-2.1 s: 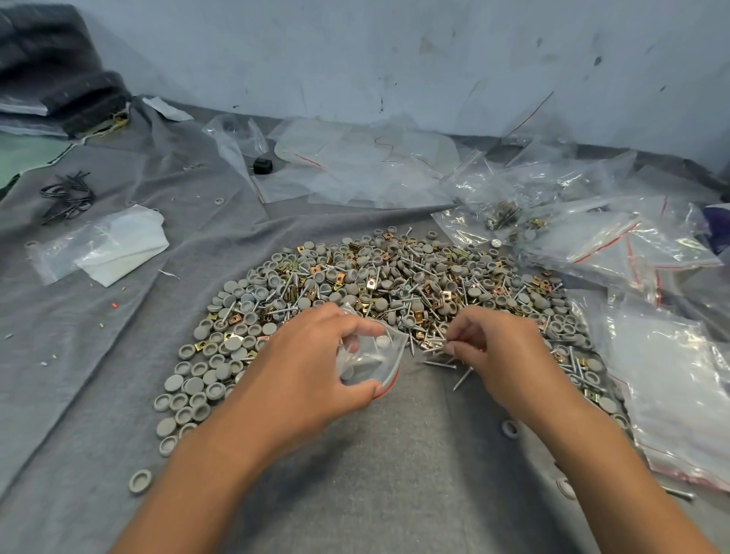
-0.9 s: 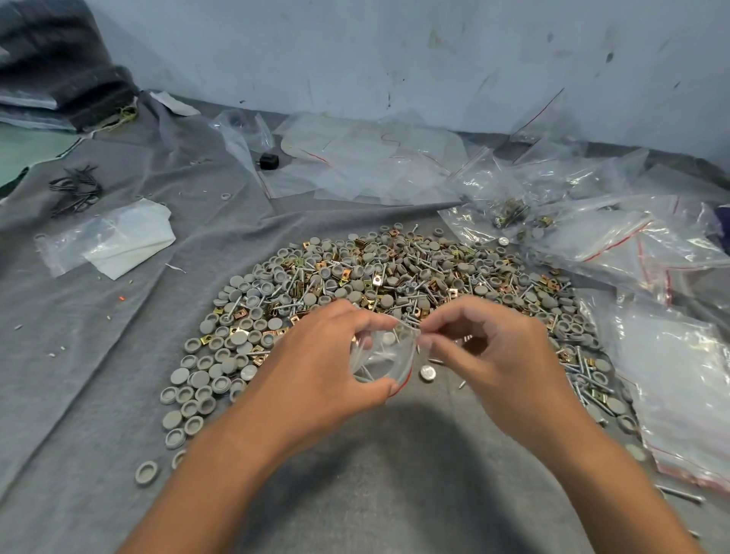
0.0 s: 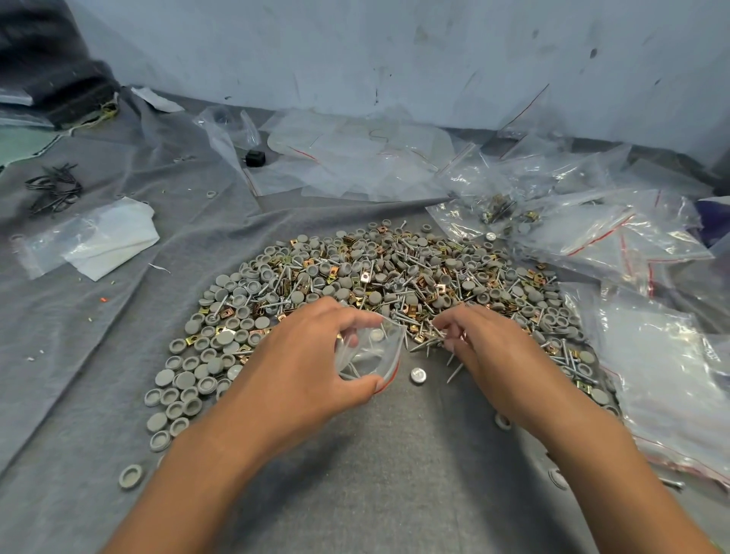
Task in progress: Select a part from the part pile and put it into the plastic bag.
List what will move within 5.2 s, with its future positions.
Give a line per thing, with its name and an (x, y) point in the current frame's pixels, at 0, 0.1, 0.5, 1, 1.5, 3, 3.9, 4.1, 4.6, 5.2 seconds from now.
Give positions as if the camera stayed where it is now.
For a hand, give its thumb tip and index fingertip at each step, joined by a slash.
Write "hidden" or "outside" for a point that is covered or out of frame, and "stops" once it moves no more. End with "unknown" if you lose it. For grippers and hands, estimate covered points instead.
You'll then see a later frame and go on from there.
clear zip bag with red seal: (371, 352) (371, 352) (370, 352) (367, 357) (373, 354) (367, 340) stops
round grey cap: (417, 376) (417, 376) (417, 376) (417, 376) (417, 376) (417, 376) (404, 404) (402, 418) (404, 420) (407, 422)
brass square nut: hidden hidden hidden hidden hidden (413, 360) (391, 392) (388, 407) (384, 416) (393, 383)
left hand: (387, 380)/(388, 313) (386, 379)/(389, 313) (388, 381)/(388, 312) (391, 380)/(392, 314) (392, 382)/(394, 312) (388, 369)/(382, 301) stops
right hand: (445, 338)/(430, 325) (443, 333)/(430, 318) (442, 338)/(450, 339) (389, 352)/(384, 335) (429, 350)/(425, 329) (417, 354)/(404, 337) (393, 379)/(382, 374) (386, 393)/(378, 380) (374, 417)/(372, 398) (403, 382)/(411, 378)

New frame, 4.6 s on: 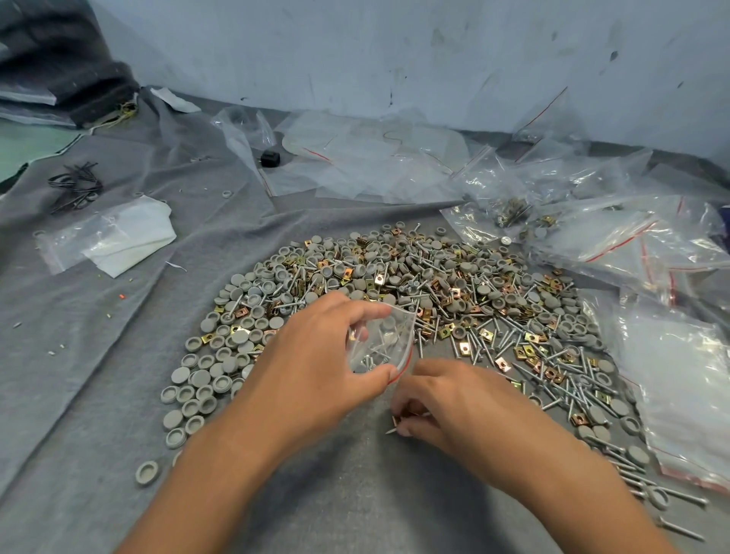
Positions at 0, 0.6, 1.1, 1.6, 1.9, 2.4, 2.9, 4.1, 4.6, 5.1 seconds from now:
brass square nut: (398, 420) (408, 388) (407, 381) (410, 330) hidden hidden hidden hidden hidden hidden
right hand: (389, 421)/(386, 402) (418, 387)/(427, 383) (398, 376)/(400, 364) (408, 345)/(418, 326) (419, 331)/(419, 317) (455, 350)/(453, 342) (460, 342)/(467, 339) (464, 286)/(464, 294) (416, 333)/(416, 321) (442, 330)/(452, 330)

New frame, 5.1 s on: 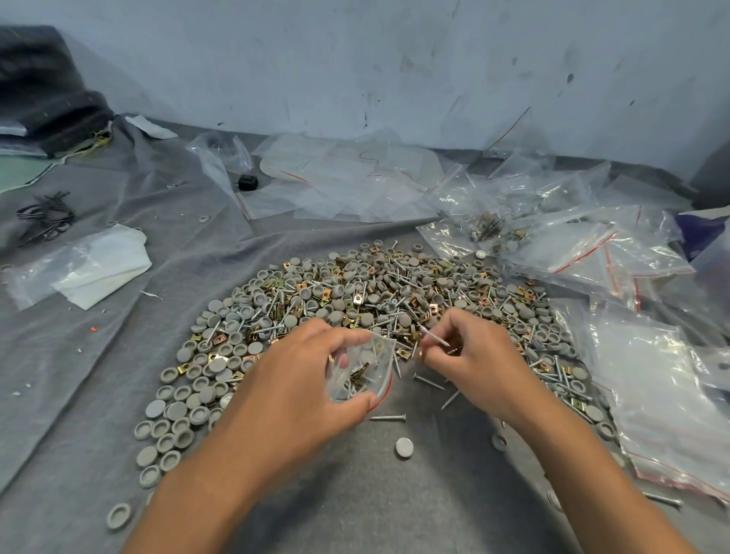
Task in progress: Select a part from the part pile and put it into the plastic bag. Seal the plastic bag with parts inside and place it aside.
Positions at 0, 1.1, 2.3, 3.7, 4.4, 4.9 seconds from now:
clear zip bag with red seal: (362, 369) (354, 360) (348, 359) (375, 356) (372, 373) (379, 380)
left hand: (384, 401)/(379, 330) (375, 392)/(370, 326) (369, 391)/(364, 324) (364, 333)/(330, 289) (384, 344)/(350, 296) (397, 353)/(353, 298)
right hand: (420, 347)/(429, 347) (397, 373)/(397, 351) (350, 430)/(353, 429) (457, 318)/(477, 286) (423, 339)/(439, 292) (406, 352)/(437, 302)

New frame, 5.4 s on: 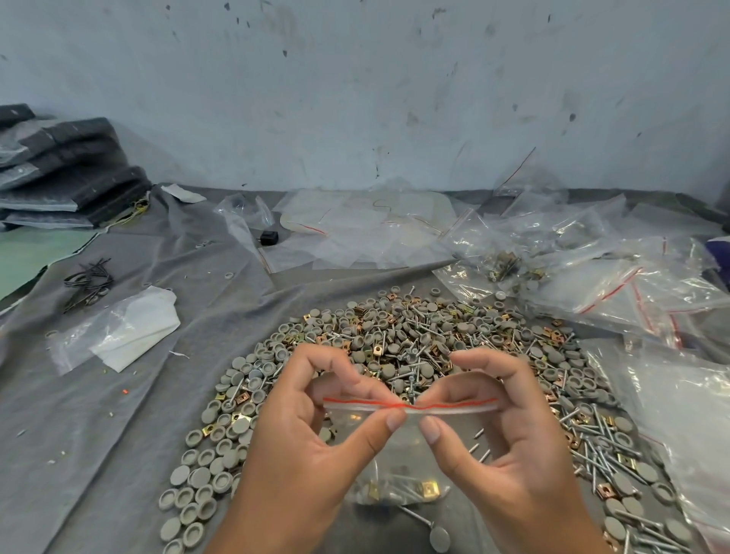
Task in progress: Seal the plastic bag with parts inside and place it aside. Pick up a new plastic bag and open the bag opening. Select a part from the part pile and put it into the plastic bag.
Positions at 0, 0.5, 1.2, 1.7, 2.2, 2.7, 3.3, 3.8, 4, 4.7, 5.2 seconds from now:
clear zip bag with red seal: (405, 450) (413, 444) (416, 431) (519, 215) (543, 254) stops
clear zip bag with red seal: hidden hidden hidden hidden (694, 431) (636, 407) (396, 369) (431, 407) (433, 406) (422, 403) (317, 339)
left hand: (410, 412)/(355, 375) (395, 418)/(332, 381) (394, 394)/(358, 344) (254, 342)/(264, 338) (261, 340)/(270, 339) (375, 367)/(374, 363) (428, 422)/(413, 413) (465, 466)/(428, 421) (437, 444)/(435, 416) (375, 417)/(395, 420) (307, 377)/(334, 350)
right hand: (420, 421)/(451, 358) (459, 405)/(476, 355) (449, 389)/(454, 341) (571, 177)/(585, 173) (669, 471)/(674, 436) (643, 343)/(588, 340) (403, 420)/(407, 401) (425, 416)/(419, 419) (415, 418)/(419, 428) (408, 421)/(407, 424) (410, 408)/(415, 378)

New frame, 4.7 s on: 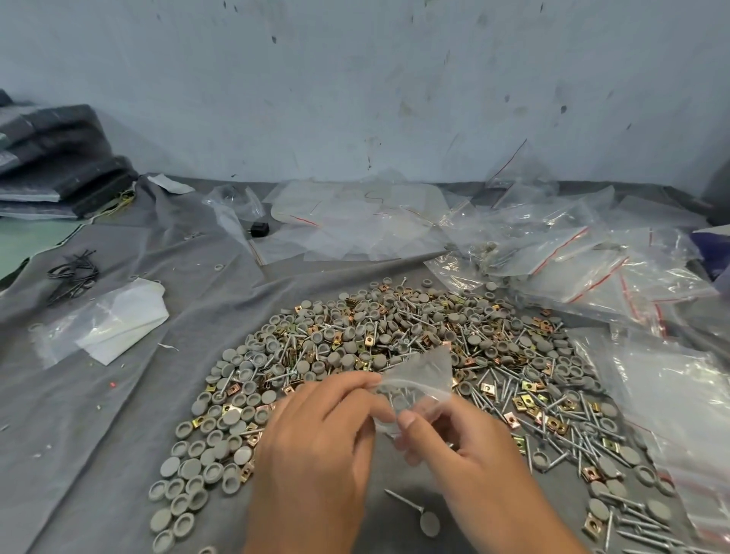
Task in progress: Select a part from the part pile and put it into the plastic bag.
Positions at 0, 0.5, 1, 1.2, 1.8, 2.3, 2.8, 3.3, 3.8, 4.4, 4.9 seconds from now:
clear zip bag with red seal: (413, 391) (307, 328) (343, 381) (352, 380) (353, 371) (373, 394) (366, 394) (364, 389) (375, 392) (377, 395) (312, 361)
silver screw: hidden hidden hidden (431, 454) (431, 454) (431, 454) (432, 449) (421, 420) (415, 420) hidden hidden
left hand: (366, 405)/(386, 409) (297, 366)/(325, 339) (352, 398)/(370, 373) (371, 410)/(382, 363) (361, 396)/(376, 366) (394, 429)/(388, 380) (389, 424)/(380, 371) (387, 423)/(377, 371) (403, 442)/(396, 376) (403, 430)/(390, 373) (318, 372)/(321, 329)
right hand: (399, 409)/(398, 412) (401, 398)/(407, 368) (430, 391)/(431, 395) (419, 411)/(418, 399) (430, 386)/(434, 394) (393, 404)/(385, 380) (429, 444)/(431, 434) (448, 434)/(456, 436) (397, 431)/(405, 424) (402, 399)/(405, 385) (369, 406)/(381, 404)

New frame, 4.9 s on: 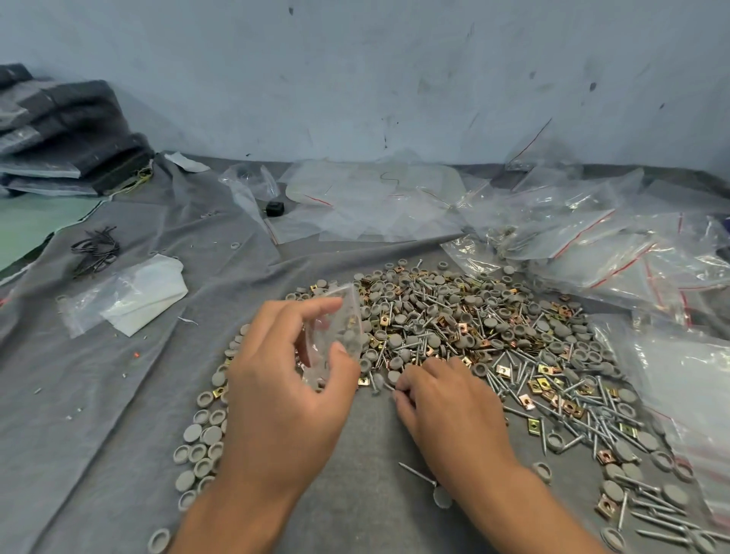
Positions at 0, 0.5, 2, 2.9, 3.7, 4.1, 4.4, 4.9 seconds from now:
clear zip bag with red seal: (333, 334) (374, 368) (335, 349) (375, 383) (309, 327) (302, 330) (308, 332) (344, 369)
left hand: (338, 345)/(342, 303) (392, 387)/(393, 339) (341, 359)/(350, 320) (400, 397)/(400, 352) (311, 342)/(321, 297) (307, 341)/(316, 300) (316, 348)/(324, 308) (367, 377)/(370, 335)
right hand: (385, 382)/(395, 381) (444, 406)/(442, 404) (400, 386)/(392, 373) (391, 379)/(394, 360) (405, 384)/(398, 362) (386, 379)/(383, 369) (364, 365)/(358, 351) (358, 366)/(347, 329)

